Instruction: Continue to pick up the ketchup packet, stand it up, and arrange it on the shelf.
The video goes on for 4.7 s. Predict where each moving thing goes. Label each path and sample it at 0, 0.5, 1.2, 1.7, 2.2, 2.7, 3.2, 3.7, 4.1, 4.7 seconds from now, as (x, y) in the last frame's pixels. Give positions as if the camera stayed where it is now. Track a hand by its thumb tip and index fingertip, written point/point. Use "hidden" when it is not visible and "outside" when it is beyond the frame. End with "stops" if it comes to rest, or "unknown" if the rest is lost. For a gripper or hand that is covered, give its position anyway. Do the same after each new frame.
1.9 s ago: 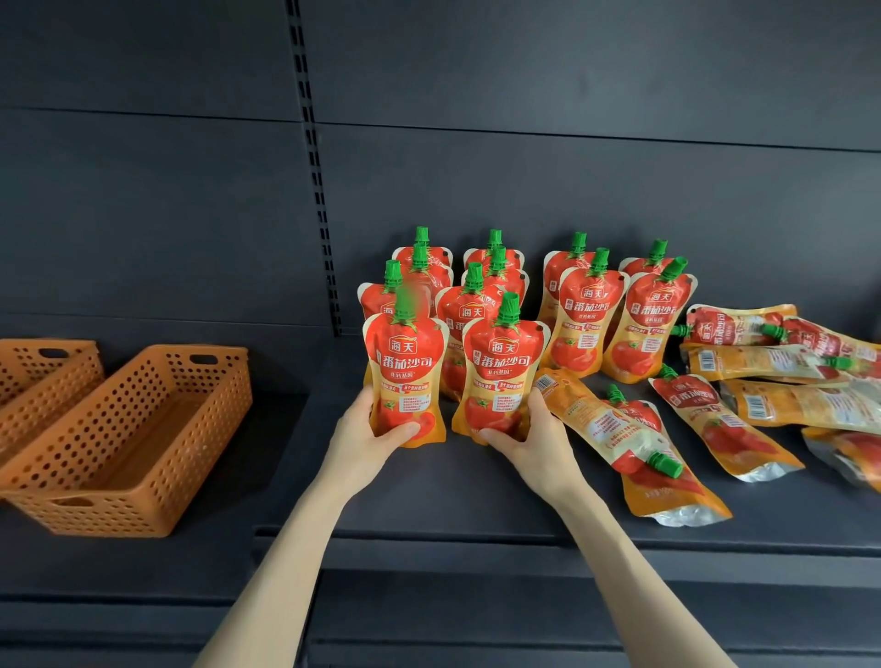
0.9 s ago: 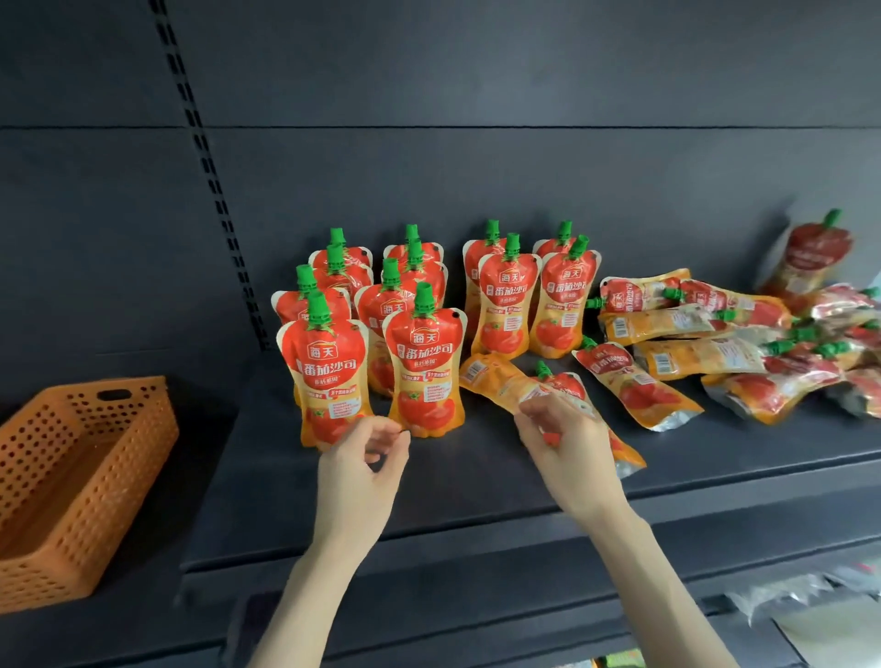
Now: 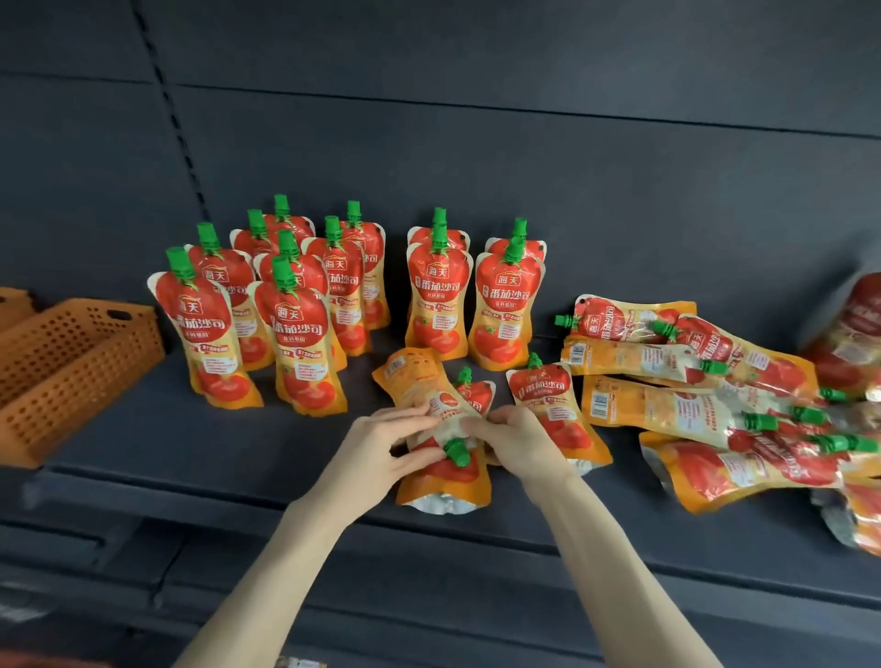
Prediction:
red ketchup pouch with green cap: (427, 393) (431, 395) (418, 351) (414, 350) (411, 339) (411, 340) (413, 339) (411, 338) (401, 333) (401, 333)
red ketchup pouch with green cap: (452, 461) (493, 422) (503, 362) (494, 356) (486, 338) (480, 335) (476, 334) (482, 317) stops
left hand: (445, 454)/(441, 406) (440, 401)/(446, 378) (430, 362)/(418, 332) (425, 378)/(405, 342) (419, 366)/(401, 331) (419, 364)/(397, 326) (418, 363)/(402, 330) (415, 373)/(382, 326) (509, 426)/(505, 407) (600, 435)/(532, 403)
right hand: (459, 422)/(467, 445) (507, 382)/(501, 374) (485, 368)/(506, 333) (481, 377)/(503, 351) (474, 355)/(498, 328) (469, 353)/(488, 324) (470, 357)/(483, 336) (481, 358)/(500, 335) (605, 399)/(602, 391) (682, 423)/(702, 380)

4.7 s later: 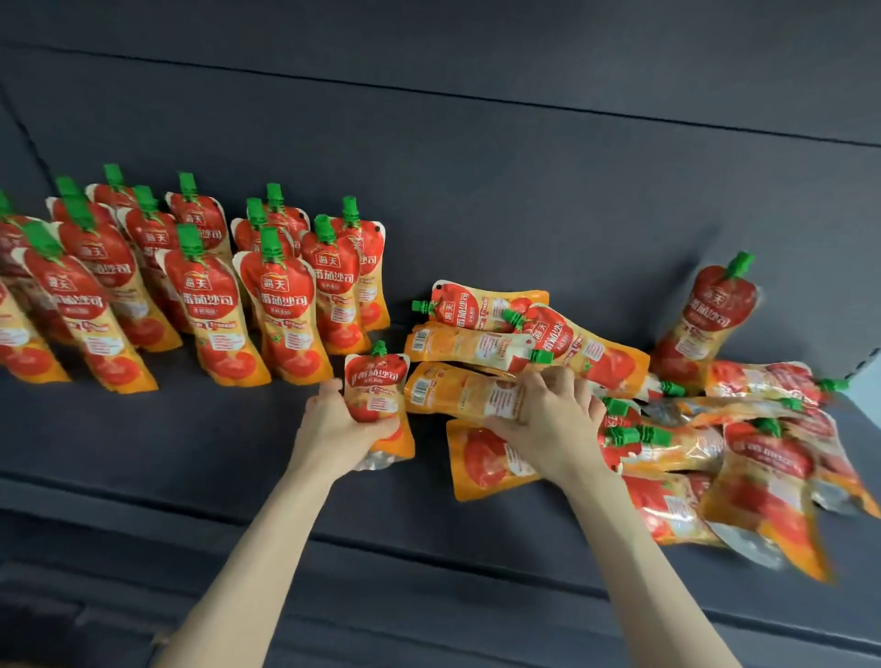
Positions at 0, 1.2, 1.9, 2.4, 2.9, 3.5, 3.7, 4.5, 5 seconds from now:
red ketchup pouch with green cap: (377, 406) (243, 371) (215, 368) (225, 353) (224, 343) (227, 343) (227, 342) (234, 353) (234, 353)
red ketchup pouch with green cap: (479, 394) (336, 379) (332, 386) (345, 364) (323, 353) (320, 356) (318, 355) stops
left hand: (402, 420)/(351, 387) (281, 406)/(277, 362) (255, 401)/(253, 363) (248, 393)/(245, 348) (239, 390)/(233, 347) (236, 389)/(229, 346) (235, 391)/(224, 349) (364, 422)/(365, 409) (502, 330)/(497, 325)
right hand: (483, 411)/(521, 368) (318, 312)/(328, 279) (314, 401)/(329, 378) (319, 404)/(349, 377) (303, 397)/(329, 370) (303, 399)/(330, 371) (299, 402)/(327, 373) (470, 419)/(469, 407) (589, 345)/(586, 341)

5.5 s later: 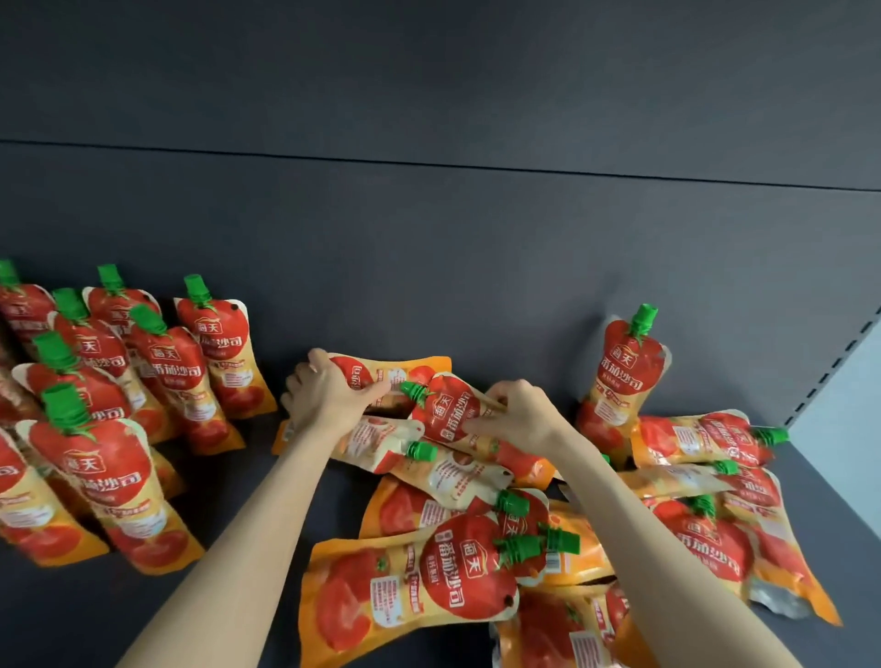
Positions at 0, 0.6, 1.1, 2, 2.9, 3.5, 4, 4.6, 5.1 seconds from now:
red ketchup pouch with green cap: (383, 377) (388, 378) (408, 357) (349, 357) (346, 358) (332, 335) stops
red ketchup pouch with green cap: (475, 427) (472, 386) (471, 373) (419, 362) (418, 361) (419, 337) stops
red ketchup pouch with green cap: (361, 441) (361, 441) (361, 441) (361, 441) (361, 441) (361, 441) (324, 473) (304, 446) (319, 421)
red ketchup pouch with green cap: (454, 477) (454, 477) (454, 477) (454, 477) (454, 477) (454, 477) (429, 468) (411, 448) (394, 403)
left hand: (387, 381)/(322, 359) (377, 352)/(351, 320) (424, 355)/(396, 327) (363, 364)/(346, 340) (353, 367)/(336, 338) (404, 472)/(387, 433) (395, 500)/(397, 464) (311, 394)/(319, 379) (320, 388)/(312, 373)
right hand: (459, 423)/(479, 414) (463, 374)/(483, 370) (466, 359)/(481, 356) (416, 367)/(436, 345) (419, 375)/(441, 348) (457, 459)/(484, 436) (481, 475)/(489, 455) (438, 409)/(446, 394) (394, 373)/(428, 340)

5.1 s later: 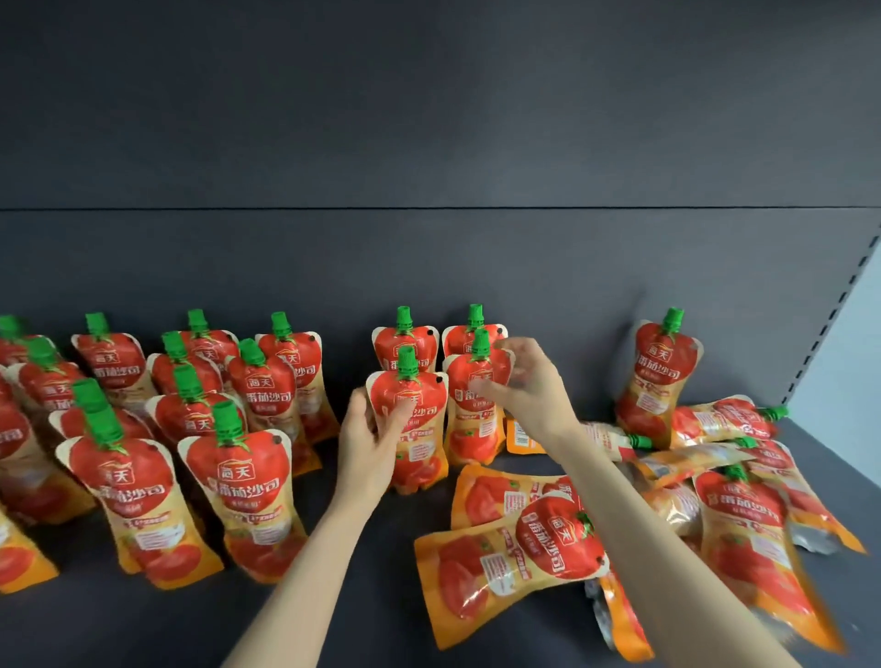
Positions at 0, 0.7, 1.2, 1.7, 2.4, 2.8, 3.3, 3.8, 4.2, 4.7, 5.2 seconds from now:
red ketchup pouch with green cap: (410, 427) (399, 412) (398, 409) (398, 407) (398, 382) stops
red ketchup pouch with green cap: (476, 404) (472, 403) (467, 401) (468, 399) (471, 381) stops
red ketchup pouch with green cap: (509, 562) (509, 562) (509, 562) (509, 562) (509, 562) (514, 559) (497, 564) (424, 493) (399, 466) (401, 452) (397, 448)
red ketchup pouch with green cap: (512, 496) (512, 496) (512, 496) (512, 496) (512, 496) (512, 496) (592, 494) (523, 490) (482, 471) (479, 447) (477, 445)
left hand: (409, 397)/(395, 387) (420, 436)/(388, 408) (411, 444)/(375, 408) (408, 450)/(379, 413) (475, 507)/(459, 480) (542, 575)/(483, 523) (509, 570)/(471, 559) (449, 509)/(426, 475) (424, 507)/(400, 467) (414, 498)/(384, 460) (407, 497)/(376, 460)
right hand: (469, 380)/(492, 350) (466, 411)/(474, 388) (464, 422)/(471, 399) (467, 422)/(472, 397) (561, 470)/(566, 451) (585, 521)/(601, 479) (628, 488)/(631, 449) (537, 421)/(527, 379) (470, 459)/(489, 411) (470, 492)/(488, 457) (473, 490)/(487, 453)

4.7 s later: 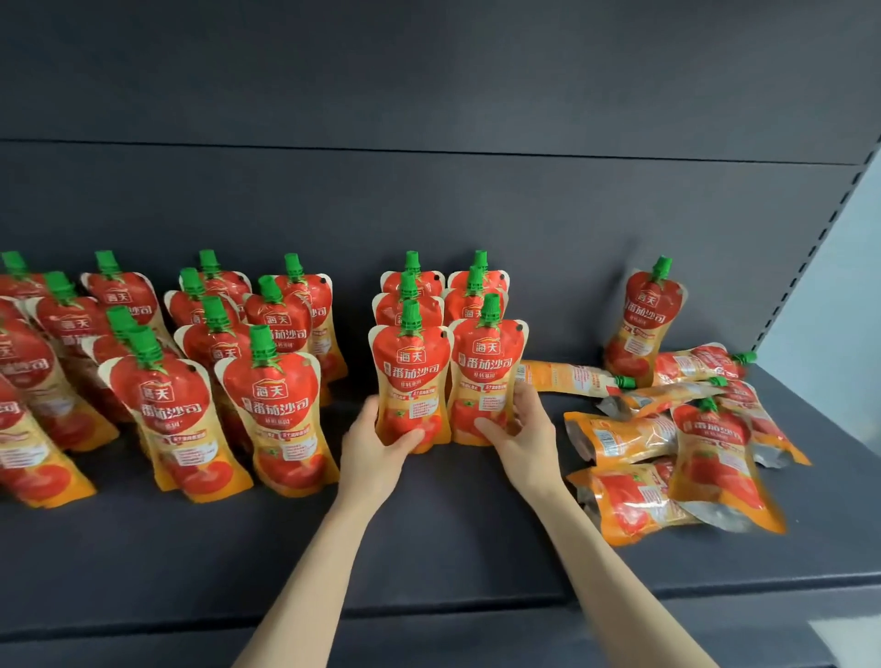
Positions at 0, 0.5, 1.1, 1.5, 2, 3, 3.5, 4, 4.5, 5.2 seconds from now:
red ketchup pouch with green cap: (567, 379) (567, 379) (567, 379) (567, 379) (567, 379) (565, 376) (559, 334) stops
red ketchup pouch with green cap: (644, 324) (644, 324) (644, 324) (644, 324) (644, 324) (663, 317) (644, 314) (645, 312) (644, 310) (655, 309)
left hand: (426, 423)/(396, 392) (419, 423)/(388, 393) (416, 427)/(377, 384) (420, 431)/(404, 406) (611, 375)/(610, 372) (595, 369)/(571, 354) (559, 295)/(547, 301) (576, 325)/(553, 315) (579, 342)/(558, 318) (571, 348)/(549, 323)
right hand: (477, 417)/(493, 387) (478, 417)/(490, 386) (480, 417)/(492, 387) (531, 407)/(531, 397) (681, 361)/(663, 360) (643, 329)/(644, 326) (626, 330)/(620, 315) (620, 330)/(615, 315) (610, 333)/(612, 311) (615, 337)/(617, 316)

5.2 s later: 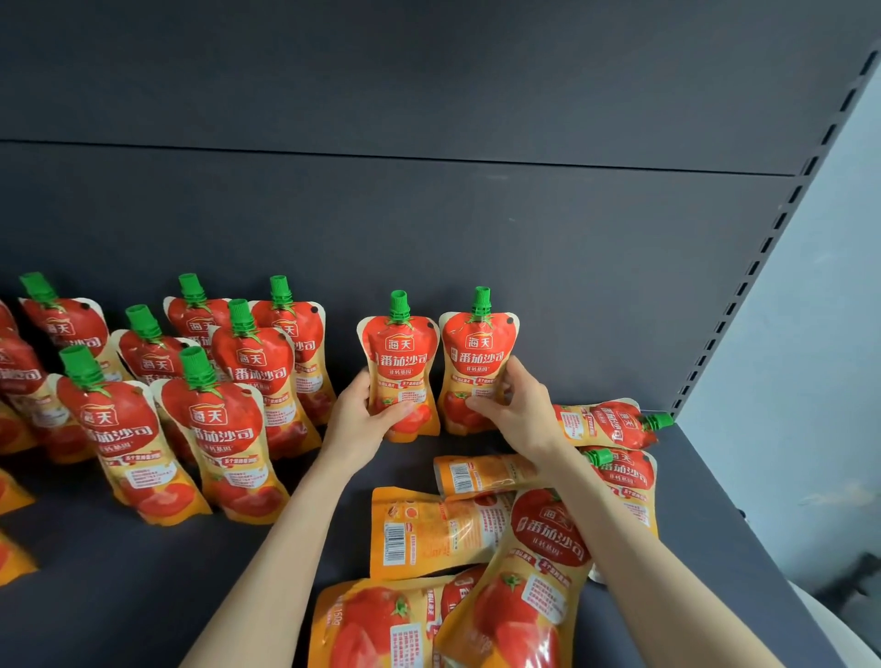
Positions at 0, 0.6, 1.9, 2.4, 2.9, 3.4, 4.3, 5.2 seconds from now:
red ketchup pouch with green cap: (475, 369) (510, 361) stops
red ketchup pouch with green cap: (496, 474) (496, 474) (520, 478) (502, 436) (499, 432) (470, 410) (477, 406) (478, 405)
red ketchup pouch with green cap: (599, 424) (599, 424) (603, 397) (581, 381) (571, 384) (567, 388) stops
left hand: (414, 400)/(397, 365) (402, 405)/(367, 383) (535, 490)/(526, 446) (516, 438)/(515, 400) (545, 458)/(529, 384) (487, 399)/(489, 372) (490, 425)/(480, 386) (476, 444)/(462, 403)
right hand: (469, 390)/(482, 361) (510, 402)/(523, 377) (630, 384)/(666, 337) (587, 355)/(604, 322) (577, 360)/(579, 351) (572, 367)/(575, 350) (552, 396)/(563, 364) (579, 419)/(597, 390)

